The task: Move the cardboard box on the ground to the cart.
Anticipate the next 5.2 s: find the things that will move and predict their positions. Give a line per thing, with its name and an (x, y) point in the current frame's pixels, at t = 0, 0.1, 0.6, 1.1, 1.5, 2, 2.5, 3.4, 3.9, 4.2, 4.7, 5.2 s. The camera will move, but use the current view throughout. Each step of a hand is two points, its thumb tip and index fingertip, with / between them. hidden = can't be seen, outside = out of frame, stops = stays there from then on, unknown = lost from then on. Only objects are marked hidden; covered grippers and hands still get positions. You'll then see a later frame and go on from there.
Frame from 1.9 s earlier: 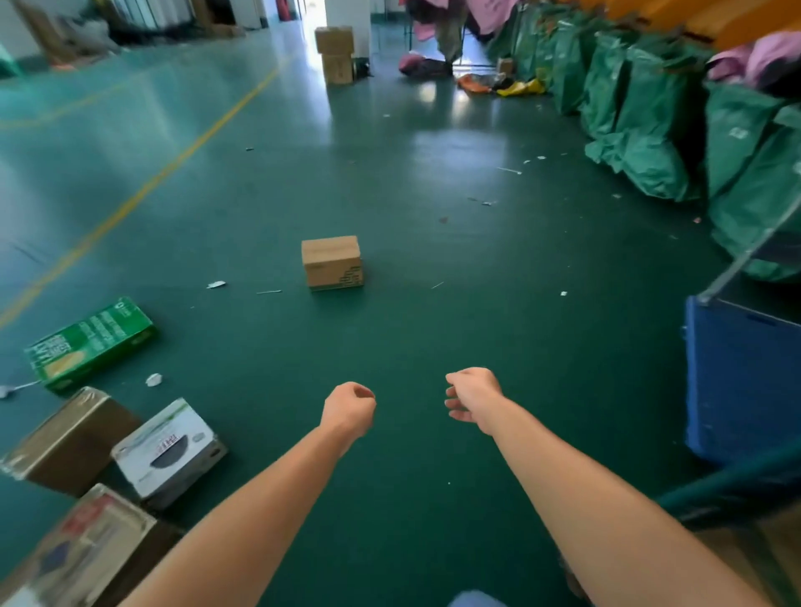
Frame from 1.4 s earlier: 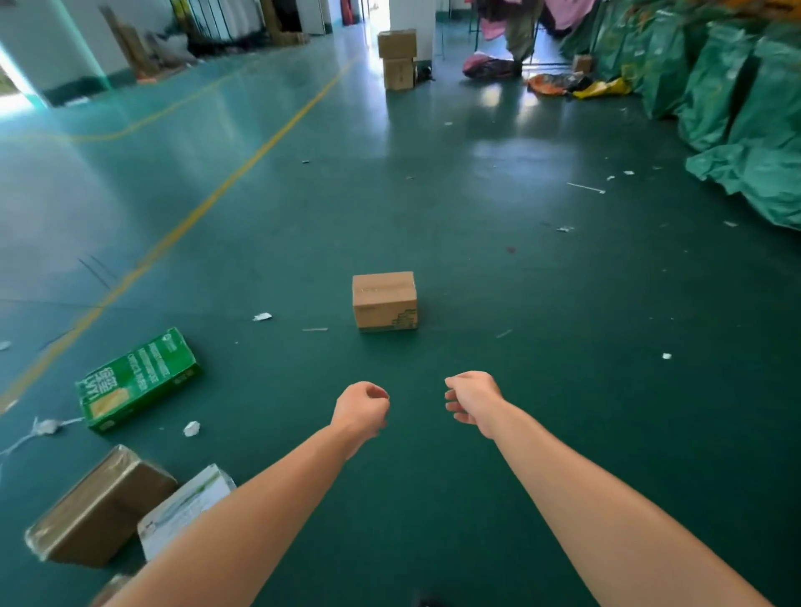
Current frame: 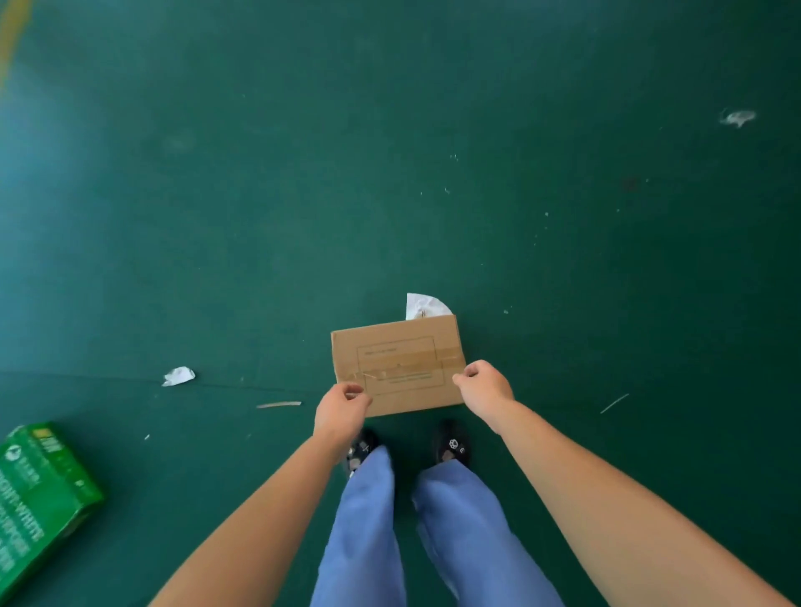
brown cardboard box with green print: (398, 364) (398, 364) (398, 369) (418, 329) (518, 301) outside hidden hidden hidden hidden hidden hidden
left hand: (366, 397)/(361, 389) (372, 382)/(358, 373) (371, 370)/(329, 371) (372, 312)/(321, 308) (435, 214)/(356, 196) unknown
right hand: (458, 374)/(463, 372) (451, 364)/(464, 356) (440, 371)/(473, 366) (481, 329)/(525, 336) (685, 295)/(779, 343) unknown

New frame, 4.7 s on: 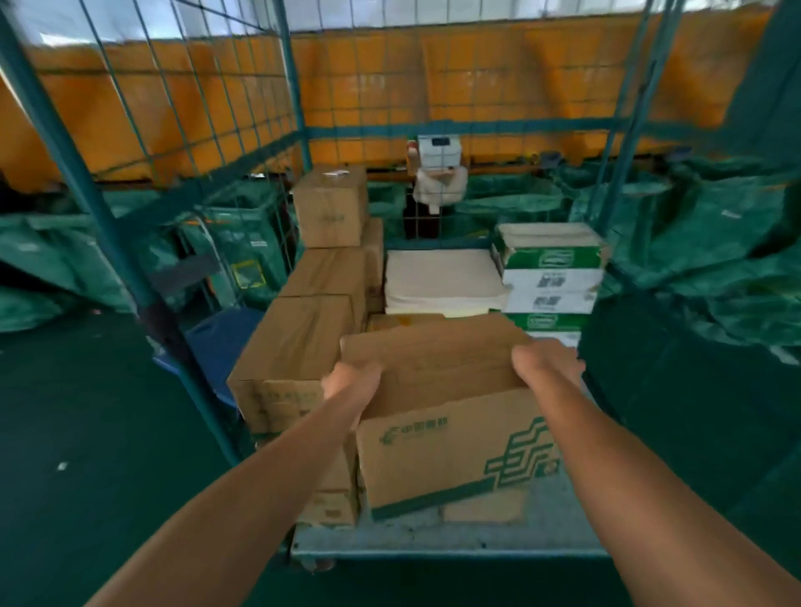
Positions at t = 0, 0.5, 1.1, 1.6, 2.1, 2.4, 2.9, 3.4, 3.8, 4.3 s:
brown cardboard box with green print: (451, 413) (382, 268) (329, 245) (327, 261) (318, 251) (322, 231) (318, 233) (313, 226) (310, 225) (310, 234)
left hand: (374, 360)/(358, 366) (318, 251)/(295, 245) (271, 232)/(257, 232) (276, 237)/(237, 249) (274, 233)/(236, 241) (269, 229)/(239, 243) (295, 229)/(281, 248) (293, 225)/(284, 236) (292, 218)/(288, 230) (293, 222)/(291, 248)
right hand: (530, 351)/(548, 355) (445, 213)/(465, 216) (360, 188)/(375, 185) (355, 209)/(361, 202) (339, 221)/(355, 226) (346, 214)/(366, 207) (348, 205)/(358, 195) (341, 206)/(358, 209) (336, 204)/(354, 208) (366, 225)/(370, 238)

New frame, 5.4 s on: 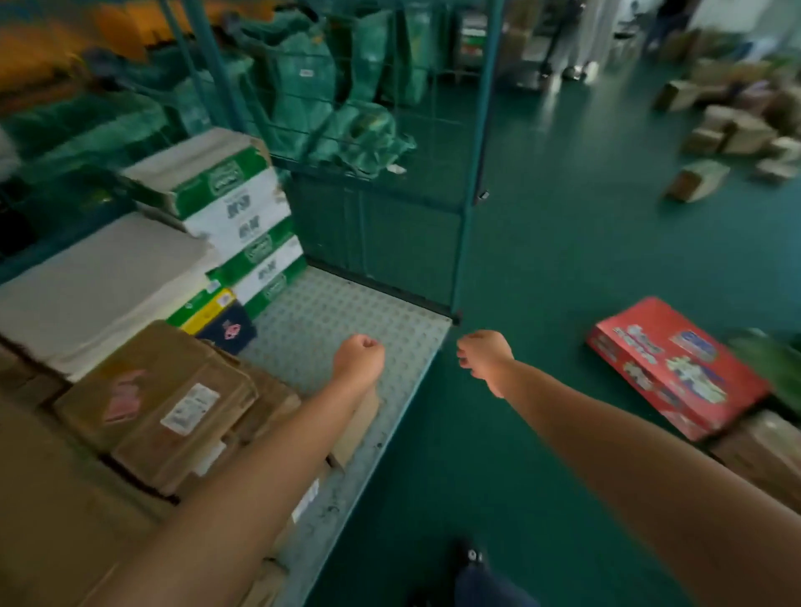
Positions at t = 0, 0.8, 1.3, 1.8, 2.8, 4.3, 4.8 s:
left hand: (373, 350)/(380, 355) (663, 410)/(672, 415) (718, 359)/(727, 362) (752, 293)/(758, 297) (654, 348)/(649, 347) (630, 362)/(618, 363) (653, 343)/(621, 351)
right hand: (460, 346)/(454, 342) (777, 476)/(760, 469) outside outside (715, 394)/(726, 409) (675, 392)/(669, 401) (694, 375)/(693, 376)

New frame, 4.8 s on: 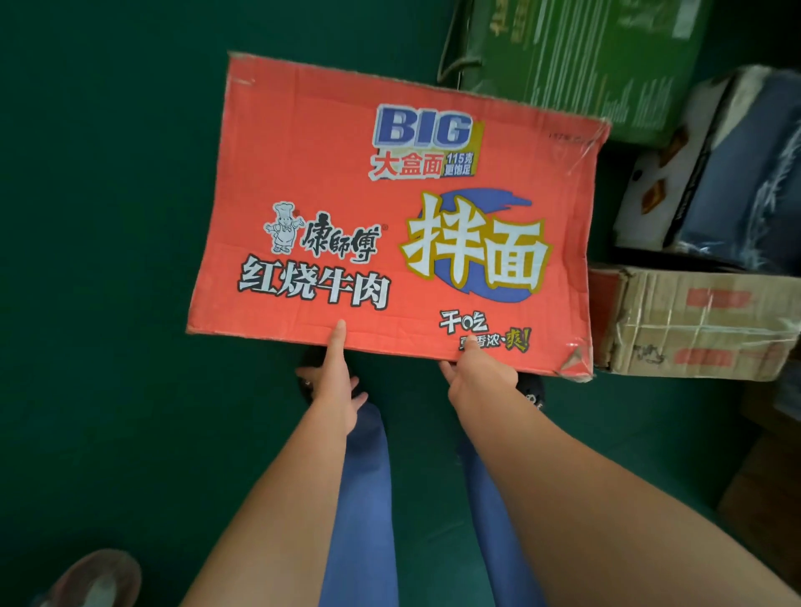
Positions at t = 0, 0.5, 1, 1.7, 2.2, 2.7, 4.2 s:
red instant noodle carton: (398, 219) (396, 223) (384, 266) outside outside hidden hidden
left hand: (342, 320)/(316, 361) (335, 298)/(333, 322) (325, 302)/(351, 337) unknown
right hand: (462, 337)/(463, 357) (480, 332)/(490, 333) (494, 307)/(521, 391) unknown

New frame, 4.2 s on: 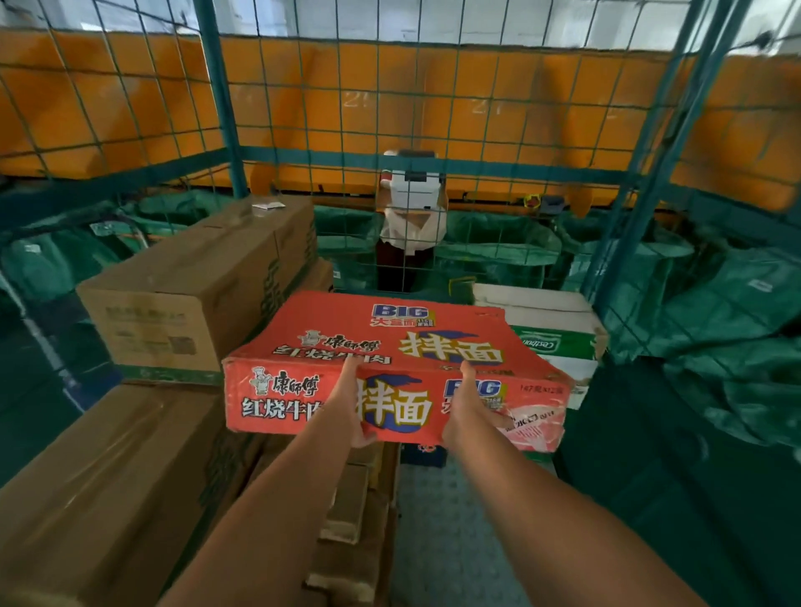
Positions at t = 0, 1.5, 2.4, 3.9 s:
red instant noodle carton: (398, 367) (390, 337) (385, 289) (393, 290)
left hand: (371, 355)/(392, 391) (355, 332)/(376, 359) (346, 284)/(363, 306) (373, 283)/(389, 304)
right hand: (463, 355)/(507, 419) (465, 345)/(498, 387) (514, 319)/(532, 344) (472, 291)/(497, 314)

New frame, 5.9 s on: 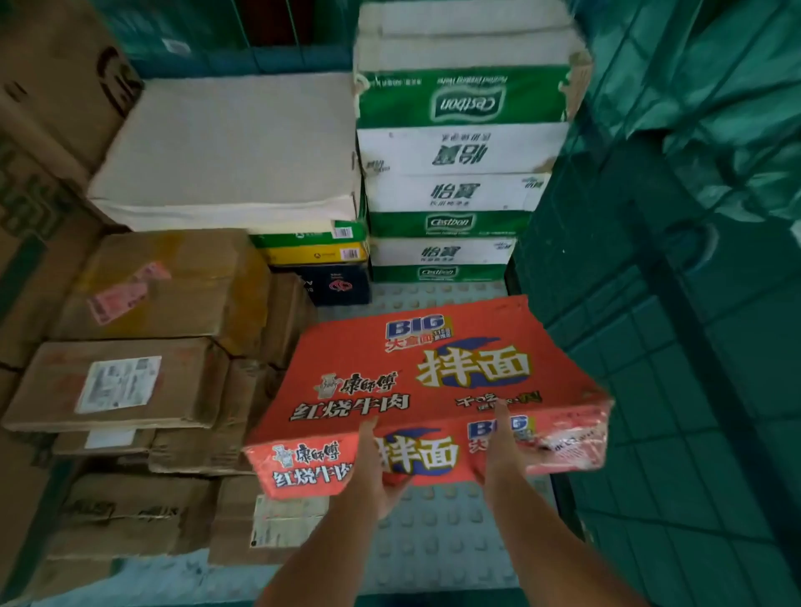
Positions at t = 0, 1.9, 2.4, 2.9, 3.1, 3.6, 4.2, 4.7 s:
red instant noodle carton: (425, 394) (400, 385) (400, 385) (400, 385) hidden hidden hidden hidden
left hand: (383, 413)/(406, 433) (320, 515)/(327, 510) outside unknown
right hand: (492, 397)/(486, 424) (487, 503)/(477, 510) outside unknown

